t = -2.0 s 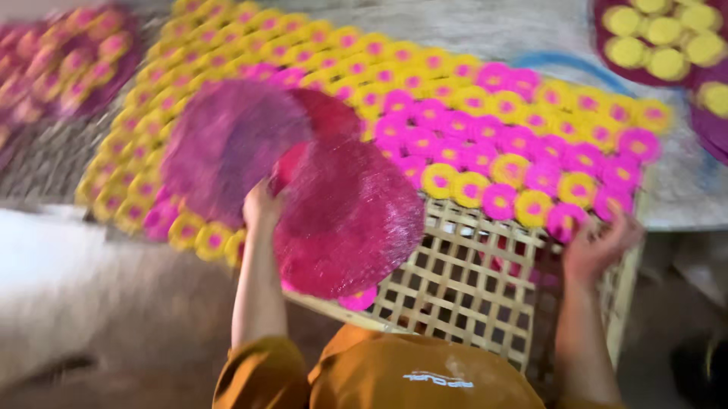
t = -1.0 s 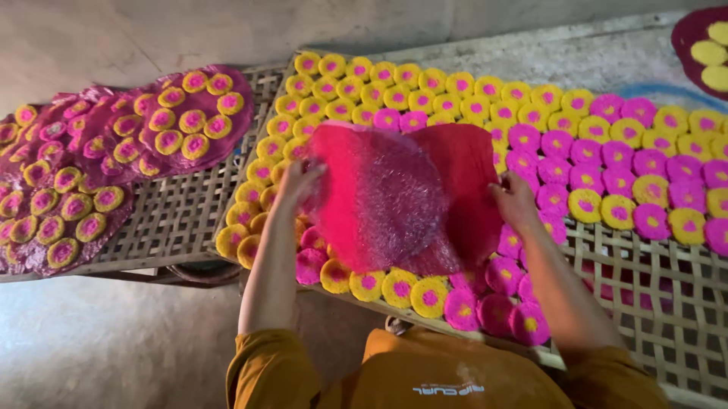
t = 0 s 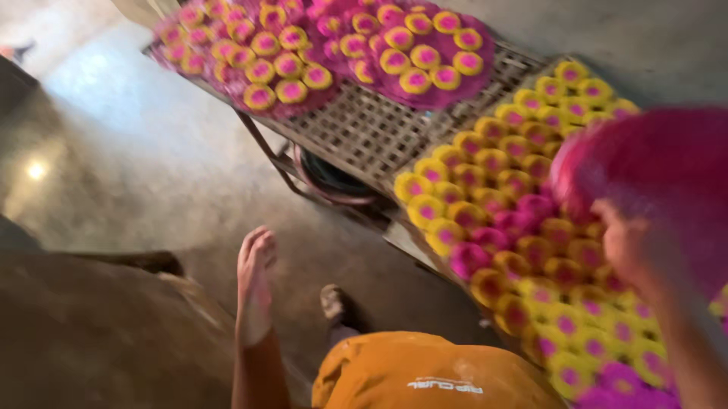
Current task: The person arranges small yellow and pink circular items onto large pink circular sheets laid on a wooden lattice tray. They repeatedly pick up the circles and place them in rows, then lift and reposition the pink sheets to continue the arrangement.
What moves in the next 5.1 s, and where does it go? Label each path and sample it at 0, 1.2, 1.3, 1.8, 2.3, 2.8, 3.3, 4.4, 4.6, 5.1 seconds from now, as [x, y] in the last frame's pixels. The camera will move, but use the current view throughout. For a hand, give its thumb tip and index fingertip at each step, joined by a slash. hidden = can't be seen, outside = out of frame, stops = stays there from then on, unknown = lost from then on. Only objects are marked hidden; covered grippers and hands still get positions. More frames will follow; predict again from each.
stack of dark pink round sheets: [654, 187] [513, 221] stops
pink round plastic sheet: [432, 55] [409, 64] [410, 67] [399, 68] [380, 62] [377, 45] [416, 248] [604, 303] stops
yellow disc with pink center: hidden [436, 27] [437, 31] [422, 30] [410, 50] [409, 29] [468, 286] [673, 358] [671, 353] outside
yellow disc with pink center: hidden [422, 21] [424, 25] [412, 25] [414, 33] [416, 15] [473, 254] [653, 309] [653, 309] [716, 349]
yellow disc with pink center: hidden [441, 61] [441, 63] [426, 64] [395, 77] [385, 60] [436, 288] [612, 359] stops
yellow disc with pink center: hidden [421, 83] [422, 87] [407, 87] [370, 91] [354, 82] [388, 280] [571, 331] stops
yellow disc with pink center: hidden [393, 94] [394, 96] [380, 97] [350, 76] [338, 61] [382, 231] [550, 292] stops
yellow disc with pink center: hidden [403, 66] [404, 69] [392, 70] [378, 64] [367, 52] [416, 248] [599, 294] stops
yellow disc with pink center: hidden [398, 29] [399, 33] [389, 34] [396, 22] [397, 4] [469, 216] [638, 263] stops
yellow disc with pink center: hidden [379, 52] [382, 55] [372, 55] [371, 29] [403, 87] [461, 190] [599, 246] stops
yellow disc with pink center: hidden [376, 79] [378, 81] [366, 82] [354, 51] [358, 28] [424, 195] [562, 254] stops
left hand: [263, 239]/[266, 228] [362, 53]/[355, 52] [363, 51]/[355, 45] [352, 37]/[352, 35] [342, 39]/[340, 27] outside/[367, 1] [440, 170]/[461, 173] [612, 295]/[619, 278] [618, 299]/[618, 278] [694, 328]/[690, 317]
right hand: [610, 231]/[596, 211] [439, 95]/[457, 90] [440, 97]/[458, 97] [429, 107]/[444, 109] [423, 94]/[432, 100] [418, 74]/[421, 79] [475, 322]/[480, 325] [637, 361]/[647, 352] [657, 351]/[665, 350] outside

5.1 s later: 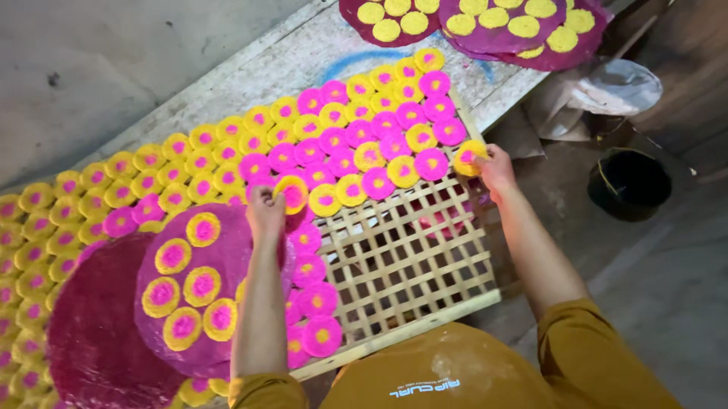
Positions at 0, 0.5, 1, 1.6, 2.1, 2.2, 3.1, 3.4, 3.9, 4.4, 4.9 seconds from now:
yellow disc with pink center: [470, 158] [460, 147] [451, 156] stops
yellow disc with pink center: [290, 194] [332, 183] [342, 224] [323, 221] stops
yellow disc with pink center: [243, 292] [243, 292] [261, 266] [257, 275] [336, 253] [335, 252] [325, 254] stops
yellow disc with pink center: [221, 319] [221, 319] [221, 319] [221, 319] [220, 292] [220, 292] [344, 295] [337, 291] [330, 292] [341, 285] [341, 285]
yellow disc with pink center: [182, 328] [182, 328] [182, 328] [182, 328] [182, 328] [182, 328] [182, 328] [182, 328] [190, 299] [346, 321] [343, 320]
left hand: [281, 194]/[273, 191] [340, 192]/[331, 188] [267, 262]/[260, 249] [256, 282]/[244, 270] [235, 293]/[213, 275] [227, 295]/[216, 278] [325, 294]/[320, 279] [296, 287]/[289, 275] [202, 300]/[188, 293] [325, 321]/[319, 310] [200, 264]/[180, 254]
right hand: [465, 156]/[468, 150] [460, 146]/[465, 137] [351, 218]/[344, 212] [332, 229]/[331, 218] [343, 255]/[341, 236] [342, 253]/[340, 233] [352, 293]/[348, 278] [338, 285]/[340, 261] [320, 290]/[313, 279] [351, 317]/[345, 303] [343, 308]/[337, 286]

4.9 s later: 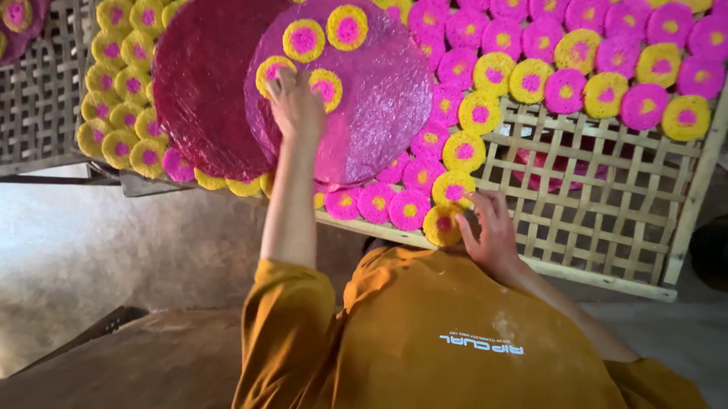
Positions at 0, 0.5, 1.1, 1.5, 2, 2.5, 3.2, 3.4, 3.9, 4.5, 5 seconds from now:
yellow disc with pink center: [323, 91] [323, 93] [505, 116] [512, 113] stops
yellow disc with pink center: [347, 27] [347, 27] [348, 26] [340, 38] [500, 167] [499, 146] [497, 159] [498, 155] stops
yellow disc with pink center: [304, 40] [304, 40] [304, 40] [304, 40] [304, 40] [304, 40] [304, 40] [299, 46] [496, 135] [506, 192] [501, 198]
left hand: [322, 95]/[307, 74] [317, 93]/[307, 81] [365, 38]/[341, 11] [344, 28]/[327, 12] [492, 150]/[494, 133] [488, 141]/[487, 126] [386, 67]/[373, 46] [299, 54]/[276, 48] [472, 138]/[466, 118] [438, 151]/[433, 132] [287, 99]/[275, 88]
right hand: [458, 217]/[466, 193] [433, 185]/[429, 171] [509, 119]/[518, 101] [517, 112]/[535, 88] [503, 152]/[502, 134] [501, 140]/[512, 122] [514, 147]/[533, 123] [512, 152]/[530, 130] [515, 132]/[495, 126] [507, 192]/[522, 169] [505, 191]/[518, 168]

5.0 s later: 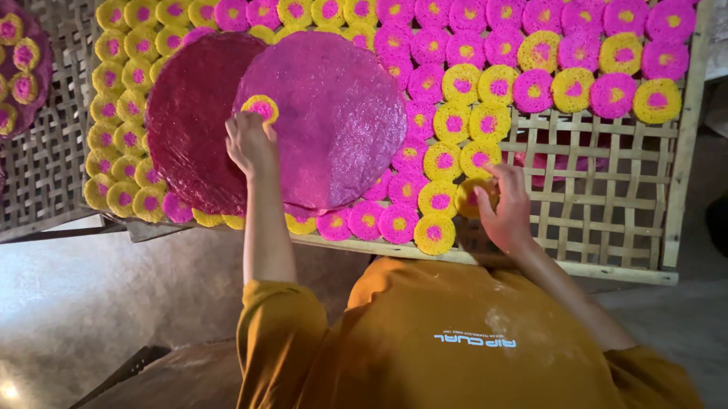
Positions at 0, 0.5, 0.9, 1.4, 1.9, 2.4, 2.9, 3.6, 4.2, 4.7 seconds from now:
pink round plastic sheet: [321, 120] [321, 120] [321, 120] [309, 120] [123, 141] [149, 145] stops
yellow disc with pink center: [474, 198] [475, 189] [475, 183] stops
yellow disc with pink center: [259, 111] [455, 195] [477, 219] [463, 233] [465, 223] stops
yellow disc with pink center: hidden hidden hidden hidden [340, 90] [340, 90] [435, 111] [517, 109] [537, 106] [537, 106]
yellow disc with pink center: hidden hidden hidden hidden [301, 69] [301, 69] [301, 69] [413, 62] [447, 80] [570, 110]
left hand: [266, 128]/[253, 119] [424, 176]/[428, 174] [461, 199]/[454, 181] [243, 131]/[219, 128] [41, 163]/[44, 165] [332, 143]/[323, 120] [424, 115]/[411, 102] [446, 79]/[433, 60] [450, 85]/[441, 79] [412, 142]/[400, 124]
right hand: [479, 190]/[487, 167] [475, 192]/[466, 178] [486, 211]/[492, 197] [482, 212]/[486, 198] [427, 191]/[428, 178] [368, 104]/[373, 99] [471, 140]/[476, 135] [511, 112]/[512, 100] [521, 107]/[519, 99] [563, 107]/[573, 93]

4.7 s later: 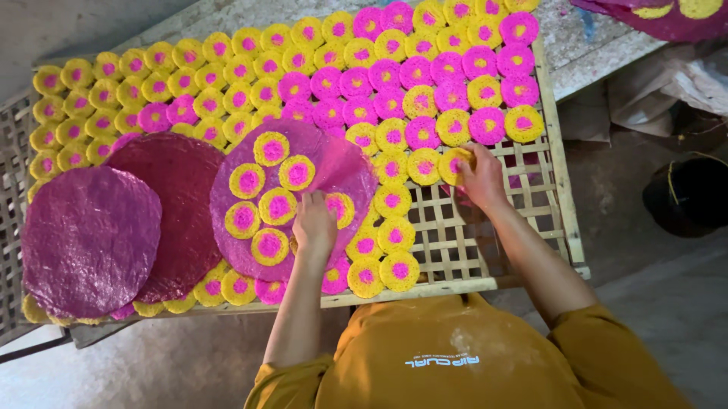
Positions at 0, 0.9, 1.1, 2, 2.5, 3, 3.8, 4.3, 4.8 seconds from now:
pink round plastic sheet: [292, 199] [292, 199] [292, 199] [292, 199] [292, 199] [316, 202] [323, 203] [313, 202] [300, 199]
yellow disc with pink center: [337, 209] [407, 224] [463, 176] [493, 166] stops
yellow disc with pink center: [297, 173] [297, 173] [292, 172] [416, 195] [522, 155] [529, 165] stops
yellow disc with pink center: [271, 149] [271, 149] [271, 149] [271, 149] [287, 149] [317, 139] [425, 206] [418, 213] [418, 213]
yellow disc with pink center: [247, 181] [247, 181] [247, 181] [247, 181] [247, 181] [247, 181] [247, 181] [281, 182] [427, 175]
left hand: [336, 208]/[322, 194] [403, 225]/[396, 214] [339, 178]/[319, 165] [414, 197]/[405, 187] [286, 162]/[265, 148] [331, 147]/[324, 148] [265, 184]/[249, 170] [258, 194]/[252, 180] [231, 183]/[208, 172]
right hand: [459, 161]/[465, 148] [415, 208]/[403, 210] [470, 176]/[467, 166] [447, 177]/[433, 179] [527, 153]/[534, 140] [480, 161]/[482, 150] [434, 201]/[440, 190] [315, 210]/[320, 183] [439, 178]/[438, 169]

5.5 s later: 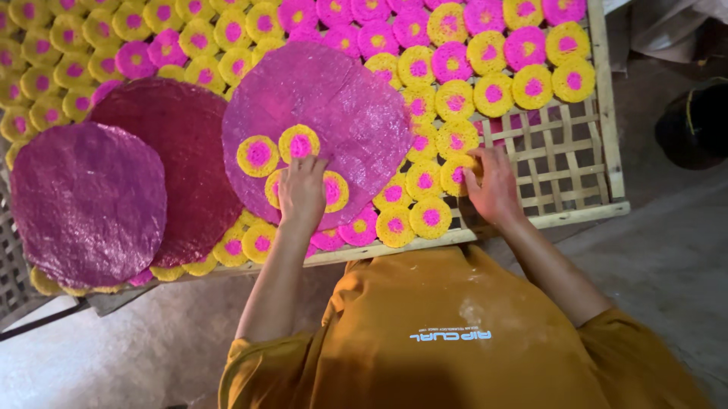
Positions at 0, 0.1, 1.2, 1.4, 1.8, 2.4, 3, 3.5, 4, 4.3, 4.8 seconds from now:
pink round plastic sheet: [316, 134] [316, 134] [316, 134] [316, 134] [316, 134] [410, 124] [348, 142] [362, 137] [422, 127] [393, 133] [458, 124]
yellow disc with pink center: [331, 191] [332, 191] [469, 209] stops
yellow disc with pink center: [299, 144] [299, 144] [299, 144] [299, 144] [314, 145] [441, 158] [497, 138] [493, 132] [498, 136] stops
yellow disc with pink center: [257, 156] [257, 156] [257, 156] [257, 156] [257, 156] [400, 128] [299, 143] [339, 122] [551, 104] [539, 123] [570, 123]
yellow disc with pink center: [279, 189] [279, 189] [279, 189] [279, 189] [279, 189] [392, 174] [305, 181] [345, 170] [393, 166] [376, 155] [458, 153]
left hand: [320, 181]/[323, 162] [318, 185]/[322, 166] [389, 191]/[385, 175] [323, 162]/[309, 145] [312, 146]/[302, 140] [352, 153]/[337, 139] [259, 174]/[272, 149] [303, 156]/[308, 135] [351, 140]/[356, 121] [324, 143]/[342, 128] [419, 134]/[415, 117]
right hand: [467, 170]/[475, 152] [466, 170]/[476, 150] [468, 208]/[472, 191] [473, 206]/[482, 182] [429, 194]/[426, 179] [447, 149]/[443, 136] [506, 131]/[502, 123] [490, 126]/[506, 100] [541, 112]/[537, 101] [537, 123]/[535, 116] [528, 130]/[536, 113]

